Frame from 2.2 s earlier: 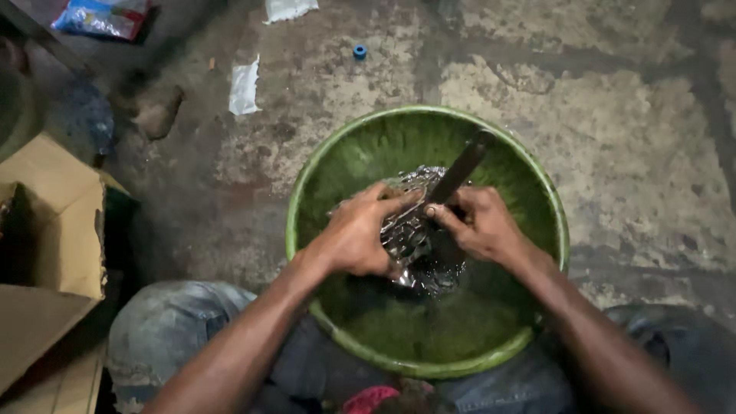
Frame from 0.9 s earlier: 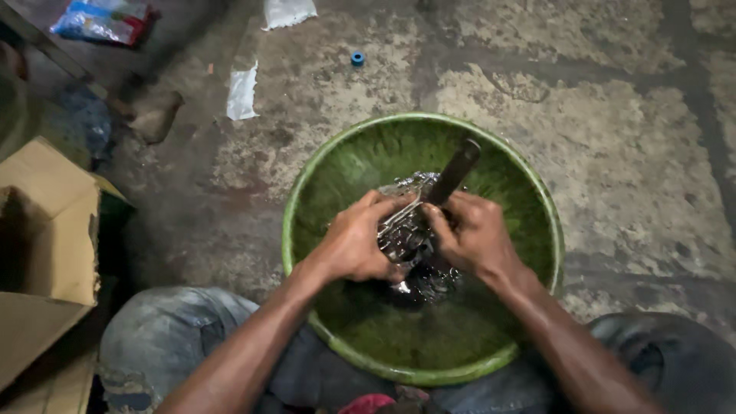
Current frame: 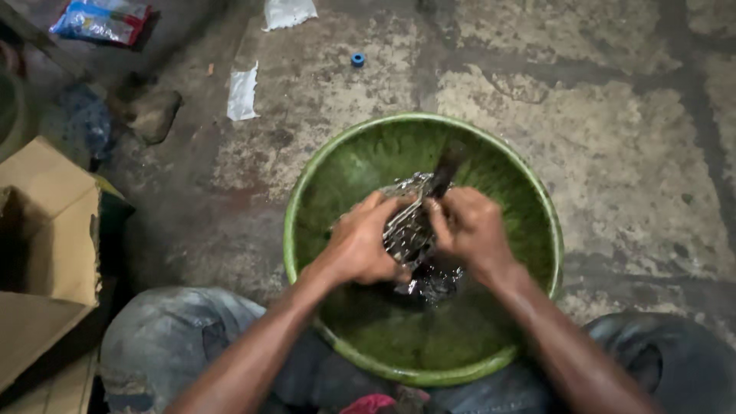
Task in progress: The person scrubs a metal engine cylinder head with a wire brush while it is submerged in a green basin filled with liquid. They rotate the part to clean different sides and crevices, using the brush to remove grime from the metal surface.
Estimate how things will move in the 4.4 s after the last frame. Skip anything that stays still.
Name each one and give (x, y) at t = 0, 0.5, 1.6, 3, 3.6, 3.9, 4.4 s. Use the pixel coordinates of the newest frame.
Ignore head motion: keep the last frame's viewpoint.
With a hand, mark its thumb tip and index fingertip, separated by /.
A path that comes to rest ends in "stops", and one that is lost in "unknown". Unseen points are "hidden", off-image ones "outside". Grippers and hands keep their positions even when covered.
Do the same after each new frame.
long flat metal blade: (445, 173) (453, 162) hidden (458, 142) (433, 154) (428, 147) (407, 175)
right hand: (429, 202)/(442, 209) (438, 196)/(448, 198) (414, 239)/(414, 229) (438, 200)/(442, 205) (428, 210)/(432, 210) (427, 206)/(432, 205) (416, 225)/(426, 221)

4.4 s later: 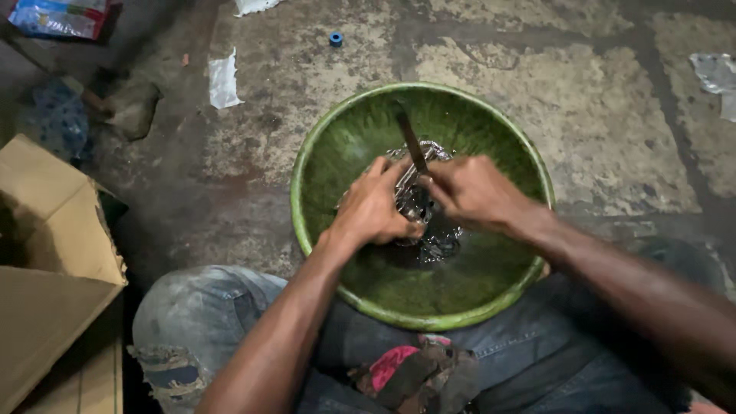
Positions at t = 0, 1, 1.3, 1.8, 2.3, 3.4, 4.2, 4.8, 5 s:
metal engine cylinder head: (409, 199) (409, 195) (412, 190) stops
long flat metal blade: (411, 140) (393, 147) (494, 124) (482, 128) (428, 117) (427, 133) (470, 145) (473, 144) (466, 150)
right hand: (424, 185)/(431, 181) (416, 198)/(419, 196) (467, 171)/(469, 179) (449, 177)/(456, 177) (442, 168)/(439, 159) (441, 183)/(444, 177) (445, 186)/(452, 186) (446, 185)/(460, 192) (441, 190)/(459, 198)

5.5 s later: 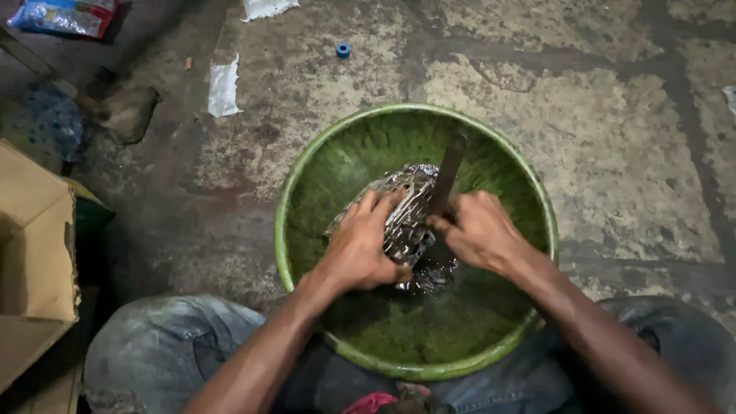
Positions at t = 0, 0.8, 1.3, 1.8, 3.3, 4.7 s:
long flat metal blade: (446, 177) (468, 170) (442, 257) (429, 281) stops
small dark scrubbing piece: hidden hidden hidden (447, 197) (439, 206) (433, 210)
right hand: (434, 219)/(447, 219) (446, 218)/(457, 217) (442, 275)/(444, 277) (455, 236)/(442, 191) (435, 220)/(437, 197) (435, 222)/(438, 199)

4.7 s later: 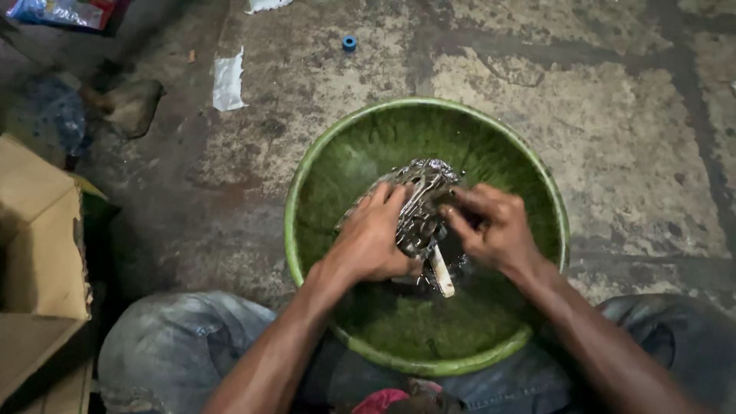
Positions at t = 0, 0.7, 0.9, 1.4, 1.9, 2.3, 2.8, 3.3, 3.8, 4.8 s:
metal engine cylinder head: (413, 216) (410, 213) (410, 214) (411, 214) (410, 212) (410, 213) (407, 212) (405, 230) (410, 231) (411, 238)
long flat metal blade: (440, 270) (440, 270) (440, 270) (440, 270) (440, 270) (440, 270) (440, 270) (440, 270) (448, 290) (465, 148)
small dark scrubbing piece: (445, 199) (439, 196) (443, 186) (435, 197) (439, 183) (447, 195) (442, 217) (467, 214) (466, 212) hidden
left hand: (416, 267)/(406, 186) (419, 267)/(405, 184) (418, 264)/(407, 188) (418, 263)/(406, 190) (417, 265)/(403, 185) (423, 258)/(407, 184) (408, 243)/(389, 178) (386, 246)/(386, 196) (394, 246)/(388, 191) (397, 246)/(409, 193)
right hand: (447, 211)/(450, 187) (441, 207)/(445, 184) (449, 199)/(453, 176) (441, 209)/(439, 185) (445, 197)/(446, 175) (462, 207)/(460, 185) (477, 234)/(449, 208) (482, 233)/(479, 221) (450, 271)/(452, 250) (432, 185)/(446, 157)

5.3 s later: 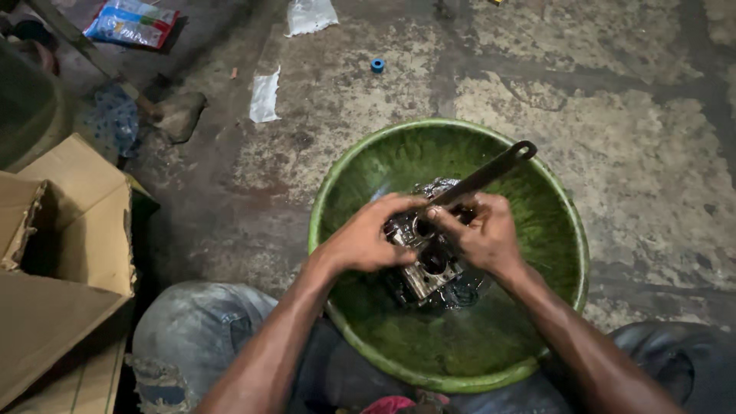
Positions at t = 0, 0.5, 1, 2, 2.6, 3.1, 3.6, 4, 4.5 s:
long flat metal blade: (483, 176) (475, 179) (473, 184) (472, 188) (475, 192) (466, 197) (441, 230) (447, 228) (433, 258)
right hand: (436, 212)/(433, 206) (434, 212)/(432, 205) (434, 218)/(432, 208) (432, 218)/(430, 207) (432, 219)/(430, 209) (430, 218)/(428, 207) (426, 228)/(423, 220) (428, 229)/(423, 216) (436, 250)/(422, 234)

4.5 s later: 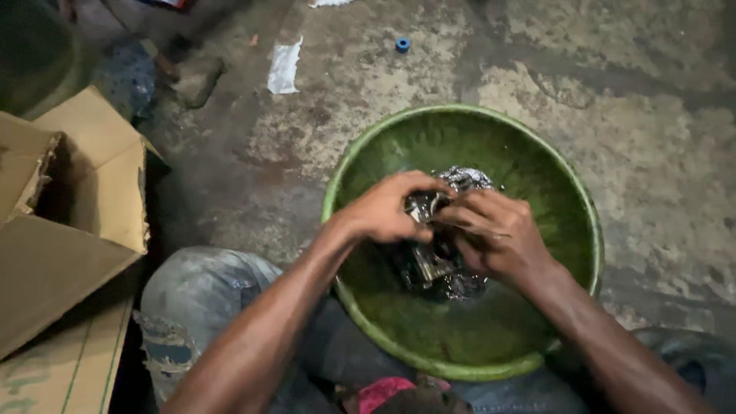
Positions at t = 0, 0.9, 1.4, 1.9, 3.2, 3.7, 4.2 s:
metal engine cylinder head: (428, 236) (426, 237) (443, 225) (449, 226) (443, 229) (446, 226) (449, 225)
long flat metal blade: (471, 229) (523, 193) (550, 175) (526, 175) (513, 189) (518, 201) (524, 185)
left hand: (427, 240)/(450, 192) (422, 240)/(447, 195) (432, 234)/(448, 187) (444, 247)/(453, 193) (443, 252)/(452, 186) (441, 250)/(454, 179) (443, 253)/(446, 169)
right hand: (455, 232)/(444, 214) (454, 232)/(441, 215) (485, 185)/(481, 184) (471, 198)/(470, 200) (461, 201)/(462, 203) (459, 204)/(472, 215) (468, 201)/(469, 198)

